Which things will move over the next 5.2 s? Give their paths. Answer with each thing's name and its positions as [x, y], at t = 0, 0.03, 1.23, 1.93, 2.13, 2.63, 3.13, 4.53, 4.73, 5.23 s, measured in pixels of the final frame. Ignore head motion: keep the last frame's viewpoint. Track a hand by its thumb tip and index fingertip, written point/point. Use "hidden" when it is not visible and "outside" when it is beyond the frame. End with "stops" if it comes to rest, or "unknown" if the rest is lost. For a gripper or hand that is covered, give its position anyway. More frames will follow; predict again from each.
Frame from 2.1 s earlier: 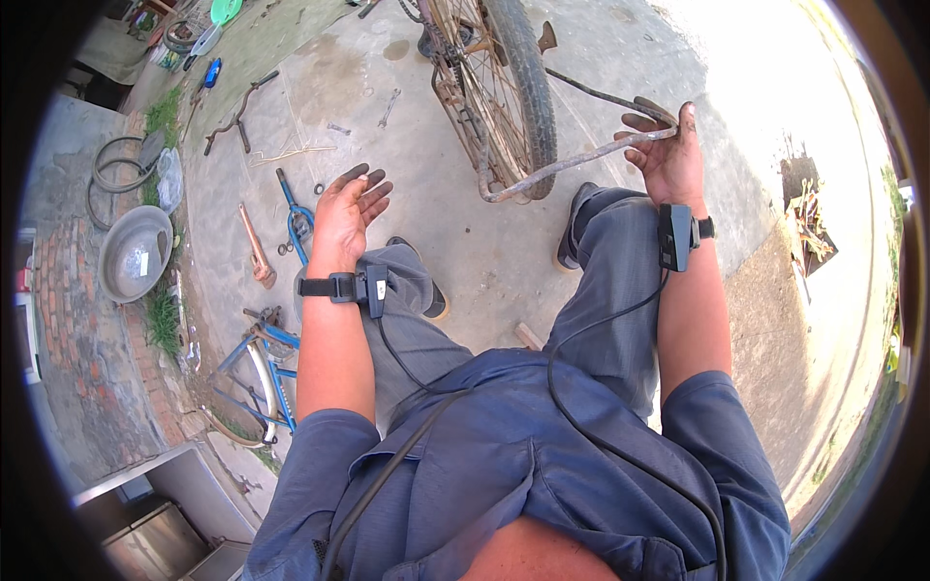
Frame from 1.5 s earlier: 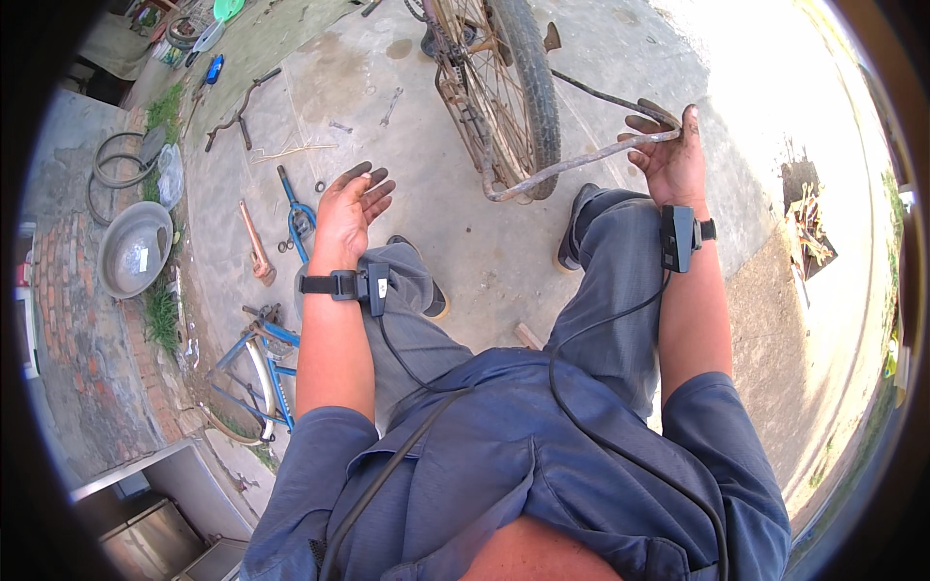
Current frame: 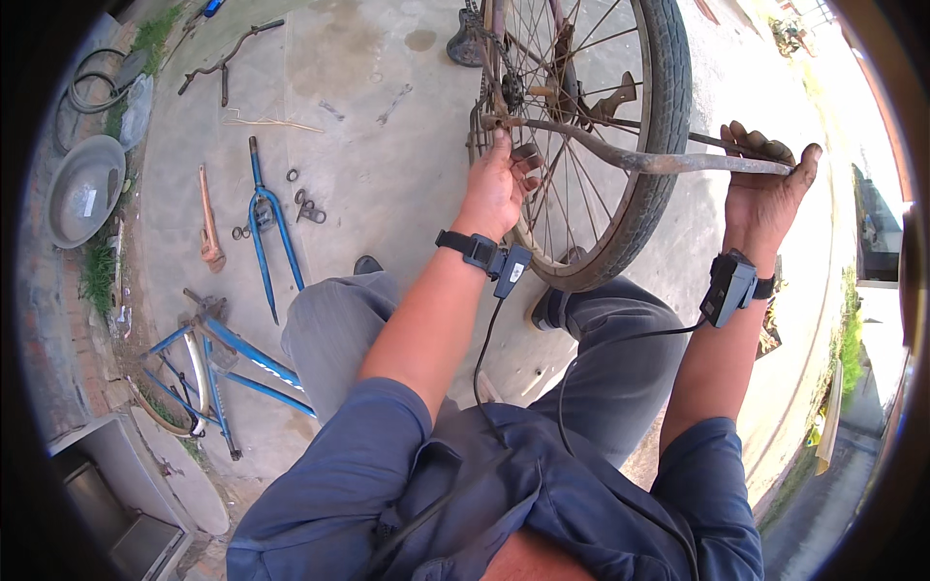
rusty U-shaped bicycle kickstand: [654, 163] [655, 151] outside outside outside stops
left hand: [497, 131]/[515, 139] [498, 130]/[515, 139] [474, 133]/[475, 132] [499, 131]/[498, 117] [497, 133]/[493, 116] [497, 128]/[501, 117] [489, 123]/[489, 116] [483, 105]/[485, 113] stops
right hand: [814, 157]/[764, 144] [819, 150]/[767, 137] [652, 55]/[624, 48] [664, 59]/[632, 48] stops

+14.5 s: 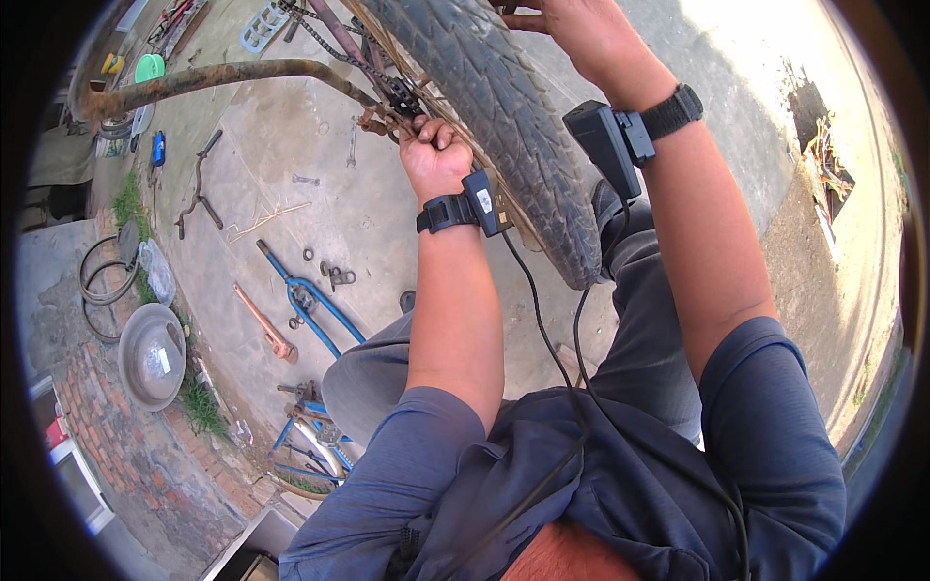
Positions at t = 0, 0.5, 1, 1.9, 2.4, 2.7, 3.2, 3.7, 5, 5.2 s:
rusty U-shaped bicycle kickstand: [171, 84] [169, 87] [168, 82] [284, 25] [314, 23] [261, 42] [322, 26] [382, 14] outside outside
left hand: [404, 118]/[409, 121] [405, 121]/[411, 123] [415, 124]/[421, 126] [327, 114]/[333, 107] [398, 119]/[373, 98] [393, 100]/[383, 91] [385, 90]/[375, 79] [395, 85]/[388, 78] [376, 116]/[382, 111] [387, 108]/[390, 98]

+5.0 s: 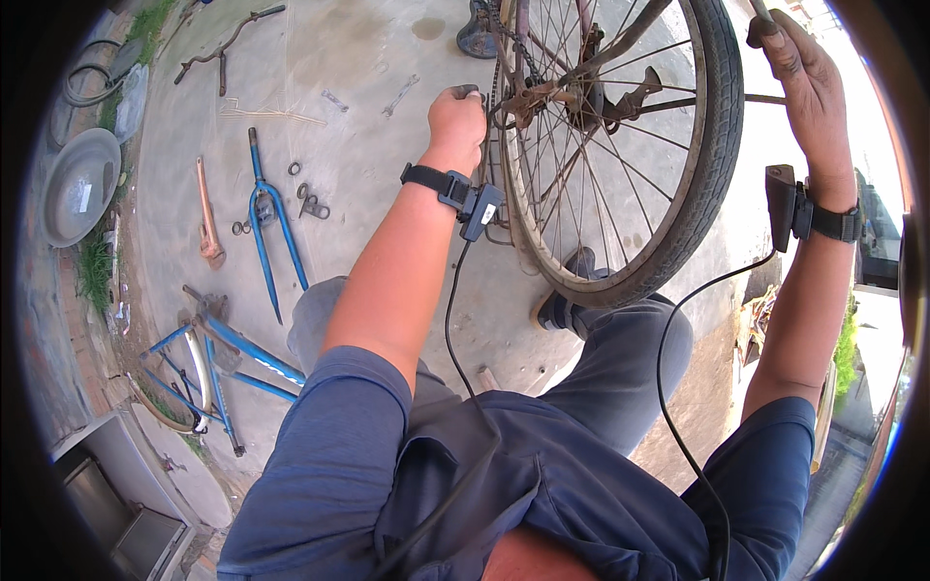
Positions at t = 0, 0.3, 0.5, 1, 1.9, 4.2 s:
rusty U-shaped bicycle kickstand: [650, 15] [697, 7] [703, 45] [724, 83] [739, 126] hidden
small dark metal axle fitting: hidden hidden hidden hidden [484, 95] [298, 206]
left hand: [478, 89]/[479, 88] [489, 90]/[491, 83] [502, 113]/[508, 108] [487, 88]/[497, 103] [496, 88]/[509, 99] [303, 211]/[301, 202]
right hand: [765, 35]/[750, 27] [784, 49]/[768, 24] [801, 62]/[781, 35] [836, 82]/[785, 29] [832, 104]/[803, 67] unknown

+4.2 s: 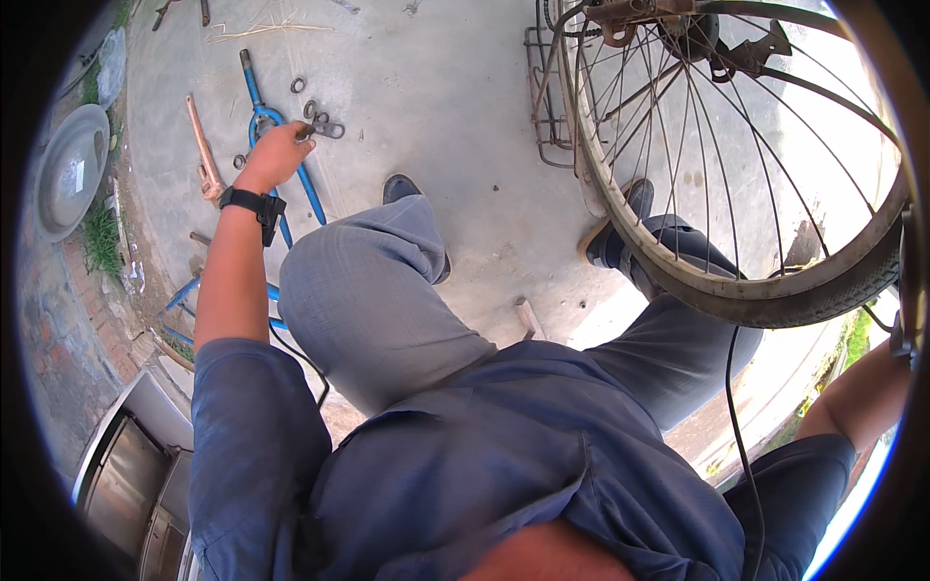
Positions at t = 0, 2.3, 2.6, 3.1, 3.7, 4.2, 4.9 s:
small metal nut: hidden [562, 299] [597, 300] [707, 302] [867, 303] [893, 298] hidden

